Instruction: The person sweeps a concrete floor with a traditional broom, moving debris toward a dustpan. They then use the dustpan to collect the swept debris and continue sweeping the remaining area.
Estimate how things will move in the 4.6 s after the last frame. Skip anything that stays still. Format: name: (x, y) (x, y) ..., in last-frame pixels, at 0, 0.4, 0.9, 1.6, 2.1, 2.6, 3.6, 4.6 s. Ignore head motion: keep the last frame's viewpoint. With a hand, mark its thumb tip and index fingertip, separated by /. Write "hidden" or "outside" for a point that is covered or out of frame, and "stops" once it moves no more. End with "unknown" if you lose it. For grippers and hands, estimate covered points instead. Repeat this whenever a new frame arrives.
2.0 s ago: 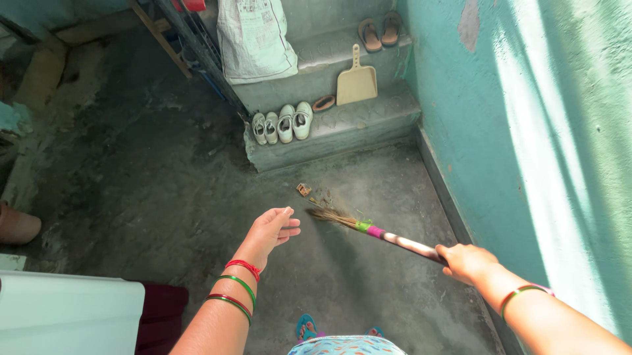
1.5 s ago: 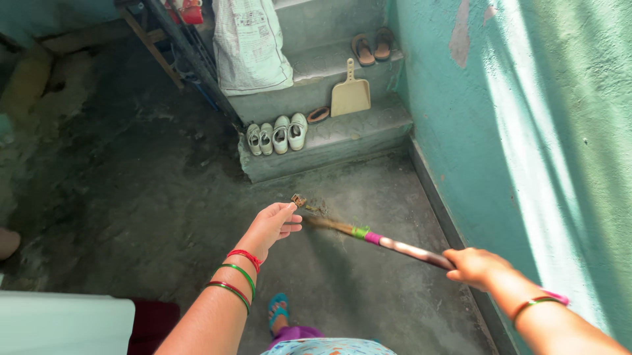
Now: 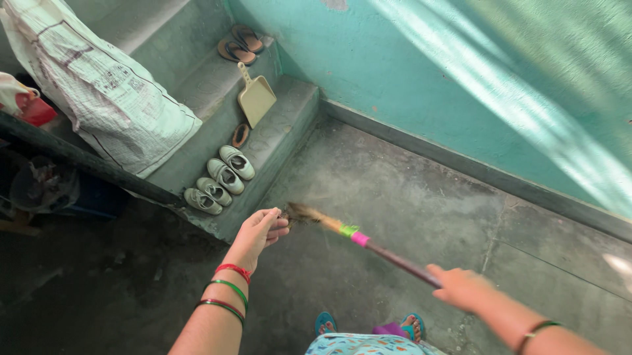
grass broom with pink and green handle: (360, 239) (371, 224) (410, 224) (388, 222) (359, 218) (347, 203) (334, 184) (225, 333)
left hand: (275, 211)/(282, 213) (269, 212)/(275, 216) (303, 209)/(298, 205) (284, 234)/(301, 202) (254, 241)/(244, 209) (267, 230)/(249, 206) (285, 237)/(263, 230) outside
right hand: (438, 297)/(431, 268) (421, 271)/(423, 256) (473, 284)/(475, 271) (446, 279)/(450, 263) (431, 260)/(430, 239) (412, 221)/(409, 212) (401, 182)/(393, 173) (286, 306)/(278, 292)

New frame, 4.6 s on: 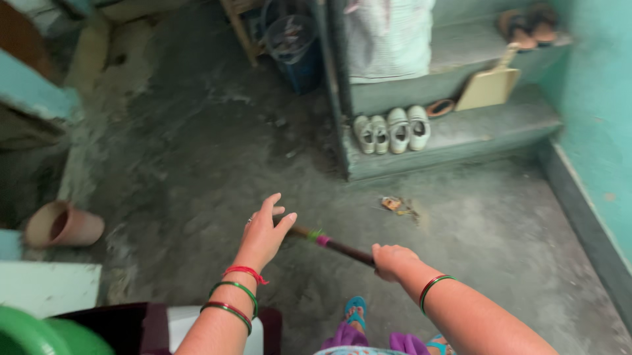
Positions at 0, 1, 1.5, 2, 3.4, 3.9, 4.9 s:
grass broom with pink and green handle: (323, 241) (285, 189) (285, 164) (304, 189) (391, 230) (315, 223) (394, 240)
left hand: (292, 218)/(275, 196) (246, 219)/(247, 217) (243, 215)/(253, 216) (235, 220)/(246, 222) (368, 224)/(373, 230) (300, 227)/(308, 226) (345, 205)/(350, 205)
right hand: (377, 271)/(380, 256) (294, 218)/(296, 223) (294, 194)/(296, 198) (287, 205)/(287, 211) (448, 275)/(442, 259) (367, 263)/(358, 243) (468, 308)/(452, 280)

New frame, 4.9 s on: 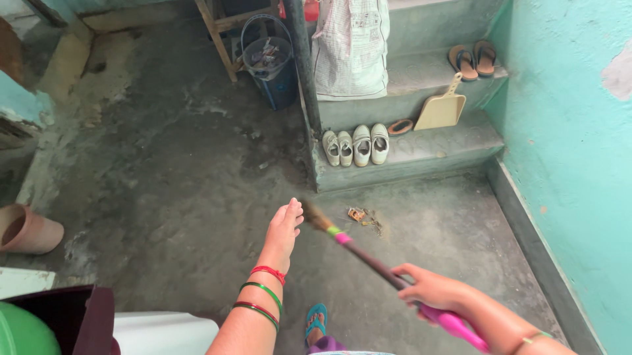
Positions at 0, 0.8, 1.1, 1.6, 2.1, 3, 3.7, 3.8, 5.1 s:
grass broom with pink and green handle: (343, 239) (393, 262) (415, 281) (419, 218) (422, 145) (468, 107) (466, 117) (466, 118) (439, 244)
beige plastic dustpan: (440, 110) (440, 110) (440, 110) (440, 110) (440, 110) (440, 110) (447, 111) (446, 111) (326, 248)
left hand: (293, 202)/(301, 205) (341, 215)/(342, 219) (371, 227)/(366, 229) (406, 242)/(407, 203) (433, 161)/(428, 146) (465, 73)/(470, 56) (458, 90)/(459, 91) (457, 90)/(458, 90) (318, 241)/(315, 242)
right hand: (402, 298)/(393, 275) (480, 326)/(463, 300) (504, 339)/(478, 303) (554, 244)/(505, 211) (490, 156)/(483, 126) (451, 108)/(445, 108) (462, 121)/(456, 123) (463, 121)/(457, 121) (449, 252)/(452, 249)

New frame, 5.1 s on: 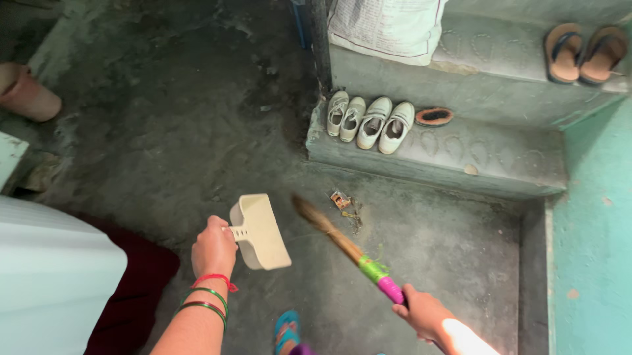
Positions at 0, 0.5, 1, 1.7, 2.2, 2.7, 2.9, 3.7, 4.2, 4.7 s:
grass broom with pink and green handle: (391, 289) (385, 279) (414, 250) (434, 304) (430, 310) (413, 332) (414, 335) (387, 347) (398, 337) (414, 312)
beige plastic dustpan: (261, 233) (265, 230) (302, 219) (308, 225) (315, 217) (334, 219) (337, 217) (340, 214) (336, 210) (345, 209)
small orange wrapper: (341, 200) (341, 200) (341, 200) (341, 200) (341, 200) (346, 217) (350, 215) (349, 211) (328, 201) (331, 201)
left hand: (226, 228)/(225, 227) (227, 221)/(228, 221) (271, 213)/(274, 211) (277, 226)/(279, 223) (282, 217)/(285, 217) (299, 216)/(304, 214) (300, 221)/(304, 217) (304, 221)/(307, 217) (305, 229)/(301, 221) (308, 233)/(304, 225)
right hand: (396, 306)/(404, 302) (388, 305)/(400, 296) (419, 268)/(420, 250) (439, 327)/(438, 298) (425, 324)/(435, 311) (404, 339)/(414, 341) (403, 341)/(416, 342) outside/(389, 351) (392, 351)/(403, 338) (403, 317)/(420, 308)

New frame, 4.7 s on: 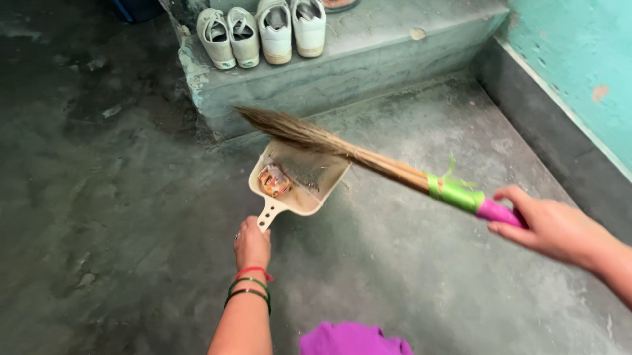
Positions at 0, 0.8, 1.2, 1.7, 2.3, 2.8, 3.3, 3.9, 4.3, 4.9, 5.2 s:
grass broom with pink and green handle: (494, 211) (525, 213) (420, 262) (430, 235) (465, 248) (372, 230) (471, 265) (520, 267) (587, 306) (560, 263) (492, 259)
beige plastic dustpan: (297, 178) (270, 129) (321, 56) (394, 37) (347, 54) (305, 72) (352, 79) (384, 93) (422, 92) (447, 100) (410, 80)
small orange wrapper: (274, 180) (239, 140) (281, 71) (347, 52) (303, 68) (263, 89) (309, 87) (340, 98) (374, 92) (397, 100) (364, 84)
left hand: (268, 230)/(256, 222) (231, 201)/(214, 191) (273, 143)/(255, 132) (334, 116)/(317, 103) (298, 140)/(279, 129) (262, 158)/(242, 147) (296, 150)/(279, 136) (321, 157)/(304, 141) (349, 152)/(332, 132) (371, 155)/(355, 136) (346, 145)/(329, 131)
right hand: (488, 228)/(495, 201) (519, 230)/(522, 221) (425, 281)/(430, 262) (432, 246)/(438, 234) (463, 264)/(469, 251) (368, 242)/(380, 234) (467, 270)/(469, 272) (520, 283)/(527, 272) (589, 329)/(593, 310) (556, 282)/(566, 266) (493, 279)/(497, 262)

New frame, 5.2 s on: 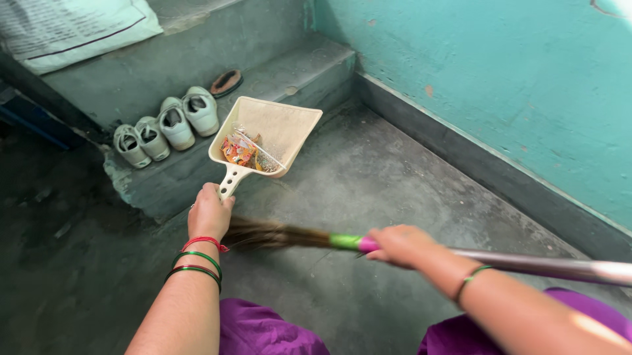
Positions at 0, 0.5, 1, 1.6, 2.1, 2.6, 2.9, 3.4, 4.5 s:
grass broom with pink and green handle: (368, 244) (357, 239) (336, 252) (390, 219) (413, 195) (401, 199) (400, 200) (409, 196) (447, 227)
beige plastic dustpan: (264, 137) (243, 147) (243, 148) (225, 170) (245, 215) (258, 223) (262, 221) (265, 220) (274, 210)
small orange wrapper: (238, 149) (219, 162) (218, 162) (200, 181) (221, 215) (241, 220) (246, 219) (249, 218) (258, 214)
left hand: (232, 198)/(218, 192) (216, 210)/(201, 204) (217, 207)/(201, 202) (197, 224)/(181, 220) (199, 250)/(192, 242) (218, 244)/(220, 240) (223, 242)/(226, 239) (227, 243)/(230, 240) (244, 245)/(243, 241)
right hand: (370, 259)/(375, 244) (353, 247)/(366, 248) (332, 260)/(347, 259) (389, 230)/(402, 224) (425, 214)/(429, 200) (396, 213)/(409, 197) (398, 209)/(407, 195) (416, 204)/(407, 190) (455, 239)/(439, 217)

